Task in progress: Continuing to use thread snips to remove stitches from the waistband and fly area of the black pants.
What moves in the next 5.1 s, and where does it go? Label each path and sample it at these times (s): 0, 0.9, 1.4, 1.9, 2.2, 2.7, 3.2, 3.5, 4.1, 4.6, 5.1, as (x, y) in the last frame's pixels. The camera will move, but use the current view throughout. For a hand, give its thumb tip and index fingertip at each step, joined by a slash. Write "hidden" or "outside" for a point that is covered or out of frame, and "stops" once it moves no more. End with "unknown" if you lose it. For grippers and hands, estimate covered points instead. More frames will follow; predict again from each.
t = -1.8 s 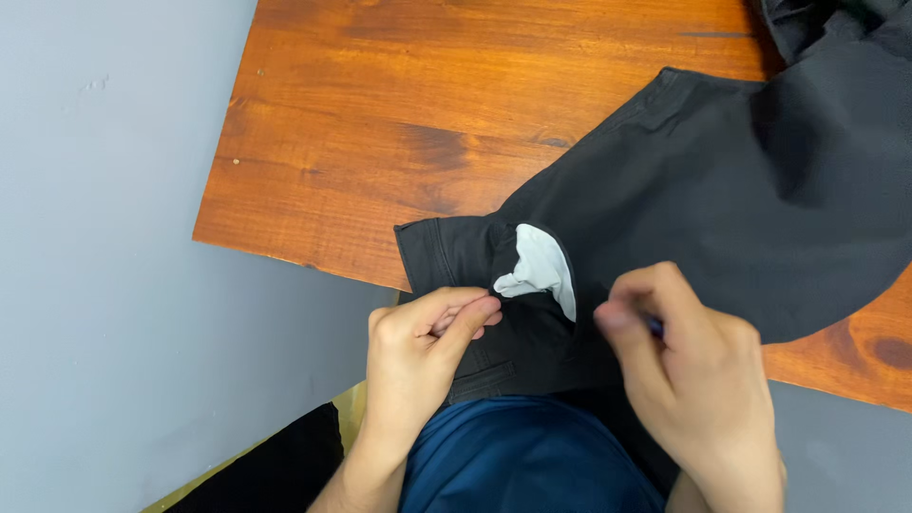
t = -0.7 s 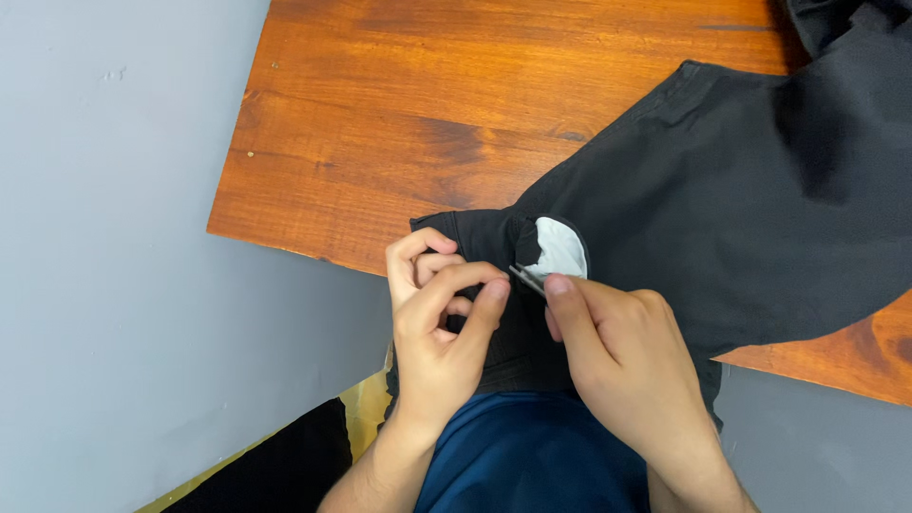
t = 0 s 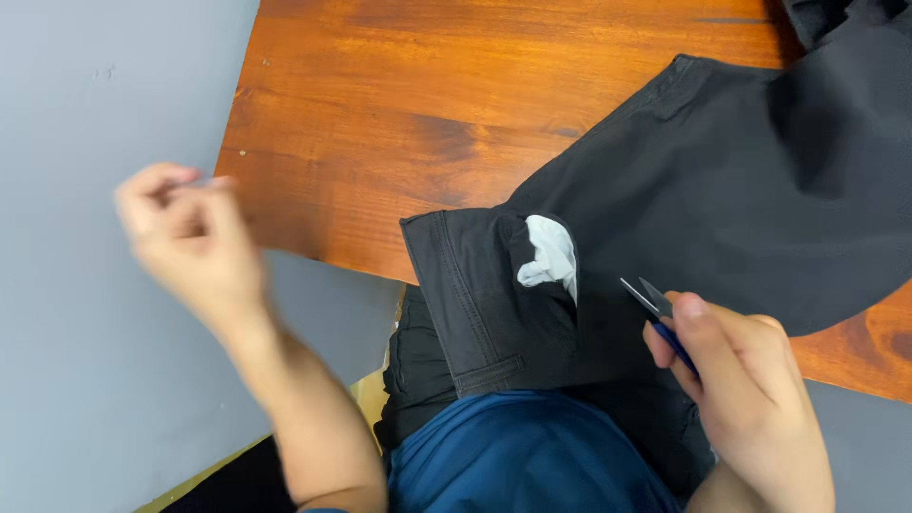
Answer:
black pants: (677, 214) (692, 217) (683, 216) (686, 213) (679, 211) (684, 216) (691, 215) (724, 216) (724, 221) (740, 193) (764, 206)
blue-handled thread snips: (661, 318) (606, 328) (587, 311) (543, 301) (525, 294) (517, 301) (884, 322) (589, 300) (596, 347) (696, 356) outside
left hand: (201, 207)/(234, 233) (511, 291)/(498, 292) (521, 283)/(518, 281) (492, 288)/(480, 292) (483, 293)/(482, 303) (490, 305)/(487, 315) (732, 411)/(746, 416) (531, 296)/(542, 300) (572, 288)/(561, 285) (593, 178)/(622, 122) (532, 358)/(555, 279)
right hand: (692, 300)/(669, 382) (629, 321)/(632, 390) (616, 307)/(625, 379) (564, 304)/(588, 370) (539, 301)/(577, 362) (526, 309)/(568, 365) (879, 339)/(833, 371) (570, 300)/(582, 310) (586, 330)/(585, 326) (639, 311)/(659, 310) outside/(896, 280)

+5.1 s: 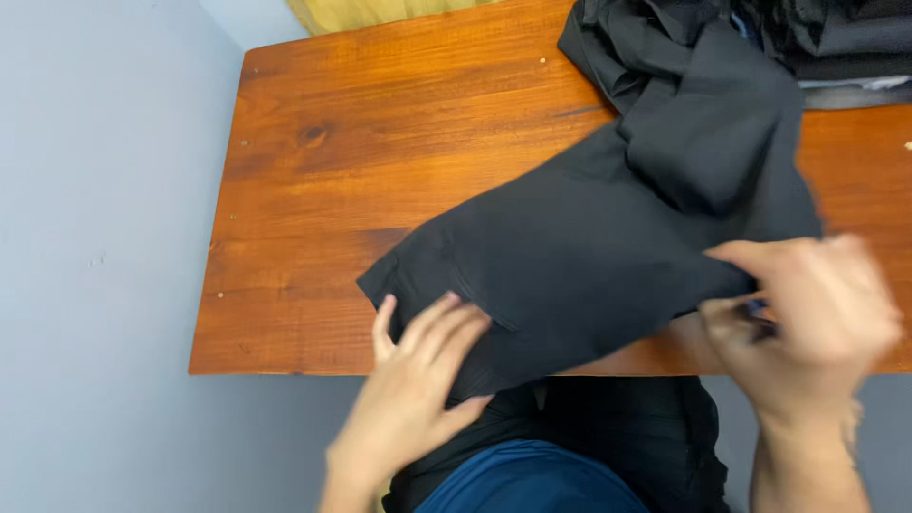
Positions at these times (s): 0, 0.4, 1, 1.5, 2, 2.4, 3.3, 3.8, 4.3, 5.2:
black pants: (606, 235) (605, 197) (557, 208) (589, 204) (595, 210) (606, 202) (588, 213) (580, 216) (586, 212) (598, 211)
blue-handled thread snips: (755, 313) (672, 27) (736, 276) (708, 268) (623, 181) (648, 172) (612, 188) (605, 194) (617, 189) (640, 156)
left hand: (488, 402)/(486, 328) (293, 260)/(288, 256) (314, 196)/(301, 184) (495, 247)/(477, 224) (494, 253)/(486, 256) (571, 219)/(554, 213) (553, 195)/(562, 195) (560, 194)/(560, 196) (560, 195)/(560, 198) (553, 202)/(564, 214)
right hand: (763, 285)/(719, 265) (618, 14)/outside (686, 290)/(716, 211) (683, 262)/(675, 246) (598, 204)/(589, 182) (615, 169)/(611, 170) (598, 206)/(620, 190) (592, 205)/(620, 192) (601, 201)/(628, 190) (622, 167)/(644, 162)

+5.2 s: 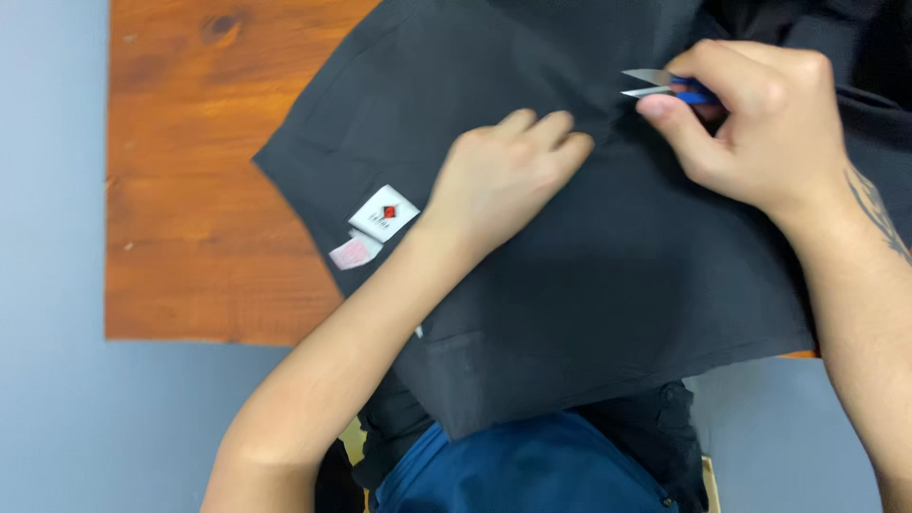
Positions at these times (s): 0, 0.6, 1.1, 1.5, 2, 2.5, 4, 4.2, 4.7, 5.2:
black pants: (606, 164) (581, 181) (577, 177) (593, 187) (585, 193) (588, 189) (527, 200) (523, 203) (496, 220) (498, 214)
blue-handled thread snips: (670, 87) (642, 127) (545, 149) (567, 118) (575, 108) (575, 114) (478, 258) (468, 261) (488, 240) (480, 240)
left hand: (548, 149)/(561, 167) (486, 246)/(460, 217) (453, 224)/(438, 215) (427, 209)/(445, 229) (417, 220)/(432, 252) (428, 284)/(422, 258) (415, 282)/(399, 248) (407, 269)/(405, 265) (383, 260)/(407, 283) (383, 260)/(407, 280)
right hand: (643, 101)/(673, 95) (592, 155)/(614, 124) (515, 169)/(503, 160) (536, 146)/(526, 123) (540, 168)/(534, 137) (529, 174)/(532, 143) (486, 286)/(504, 252) (470, 282)/(495, 255) (483, 258)/(508, 235) (474, 257)/(492, 225)

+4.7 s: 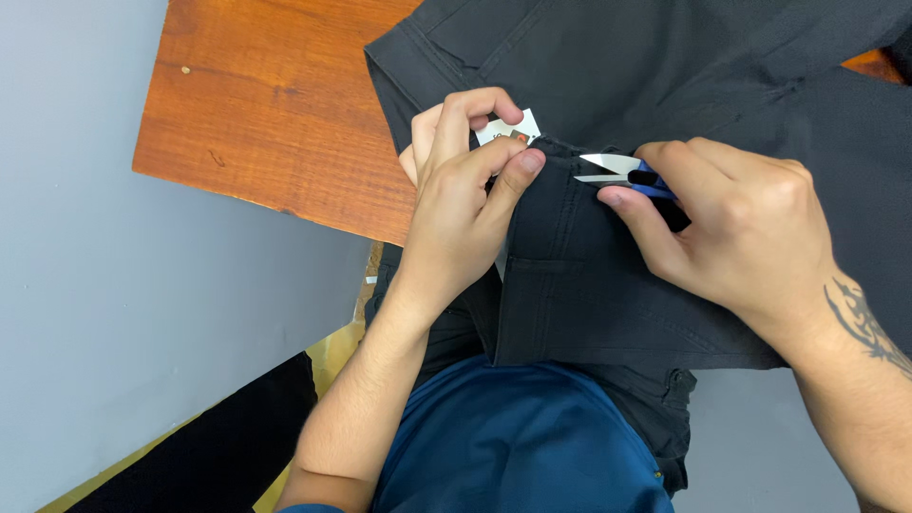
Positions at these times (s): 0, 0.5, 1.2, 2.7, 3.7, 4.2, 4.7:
black pants: (691, 143) (696, 136) (693, 131) (698, 136) (695, 138) (703, 140) (715, 145)
blue-handled thread snips: (624, 174) (616, 172) (609, 172) (622, 178) (607, 177) (600, 175) (655, 142)
left hand: (537, 154)/(533, 193) (538, 154)/(534, 189) (537, 153)/(535, 186) (534, 151)/(534, 180) (536, 158)/(535, 181) (537, 160)/(537, 180) (548, 209)/(523, 183)
right hand: (613, 192)/(648, 174) (602, 188)/(637, 159) (597, 189)/(629, 161) (603, 195)/(644, 170) (593, 192)/(628, 173) (588, 188)/(620, 173) (637, 160)/(654, 159)

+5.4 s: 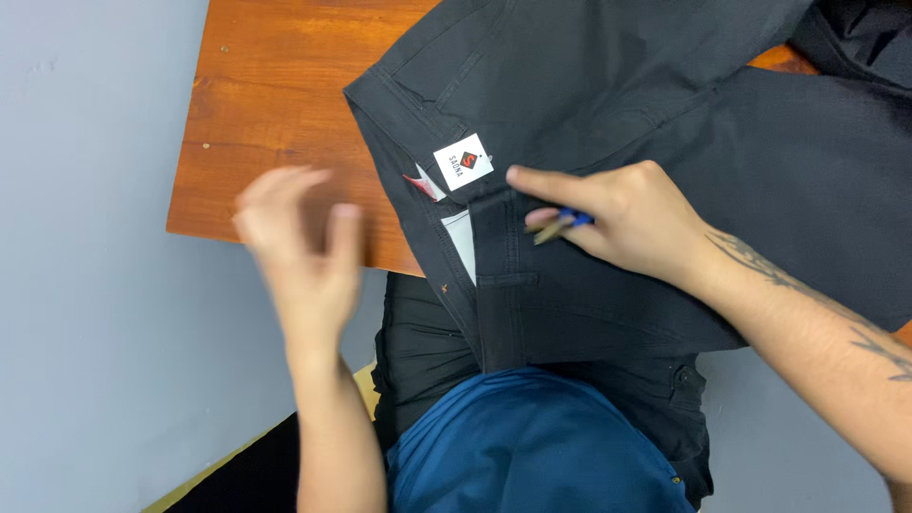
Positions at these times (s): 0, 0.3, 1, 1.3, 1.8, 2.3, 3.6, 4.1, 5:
black pants: (648, 150) (647, 150) (642, 123) (636, 115) (633, 114) (622, 120) (616, 131) (616, 132) (605, 133)
blue-handled thread snips: (564, 222) (572, 250) (538, 182) (543, 137) (570, 161) (570, 166) (574, 146) (556, 160) (566, 155)
left hand: (344, 215)/(343, 195) (469, 203)/(468, 182) (496, 198)/(471, 239) (496, 192)/(480, 204) (504, 189)/(478, 199) (514, 192)/(515, 176) (508, 200)/(502, 209) (510, 208)/(508, 204) (499, 187)/(487, 214)
right hand: (544, 225)/(523, 179) (566, 239)/(519, 216) (546, 178)/(560, 189) (549, 141)/(549, 148) (557, 187)/(594, 145) (562, 184)/(608, 161) (566, 168)/(598, 143) (548, 175)/(588, 158) (552, 180)/(589, 149)

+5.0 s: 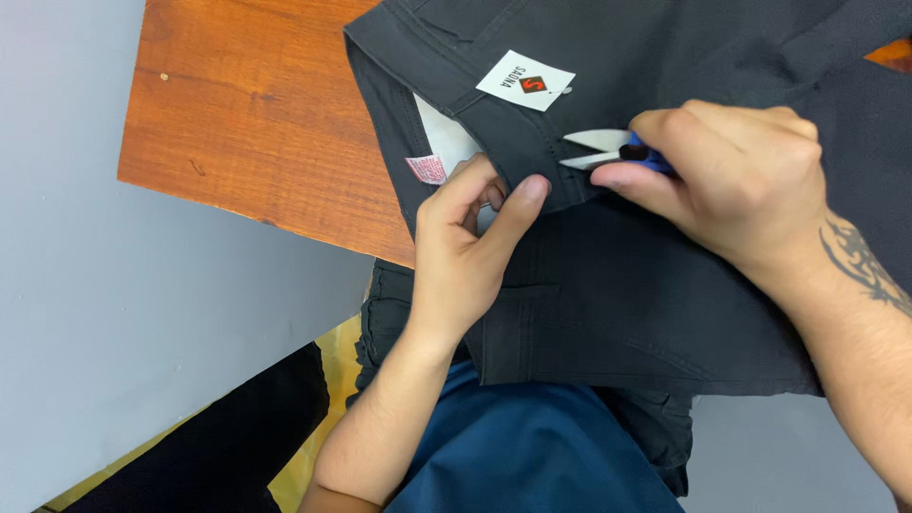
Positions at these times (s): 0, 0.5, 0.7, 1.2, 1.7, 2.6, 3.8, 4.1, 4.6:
black pants: (698, 143) (695, 139) (702, 129) (704, 144) (714, 141) (724, 136) (713, 144) stops
blue-handled thread snips: (621, 148) (633, 125) (628, 156) (587, 185) (590, 178) (596, 176) (599, 183) (585, 180) (586, 176)
left hand: (539, 191)/(519, 221) (549, 188)/(535, 216) (554, 191)/(547, 180) (548, 190)/(546, 200) (551, 186)/(492, 226) (552, 192)/(502, 228) (549, 188)/(548, 146) (541, 193)/(553, 146) (542, 197)/(551, 163)
right hand: (599, 178)/(651, 144) (617, 148)/(663, 145) (613, 188)/(675, 199) (575, 202)/(602, 231) (580, 193)/(595, 223) (588, 193)/(603, 229) (586, 205)/(610, 226) (566, 195)/(601, 228) (570, 193)/(599, 220)

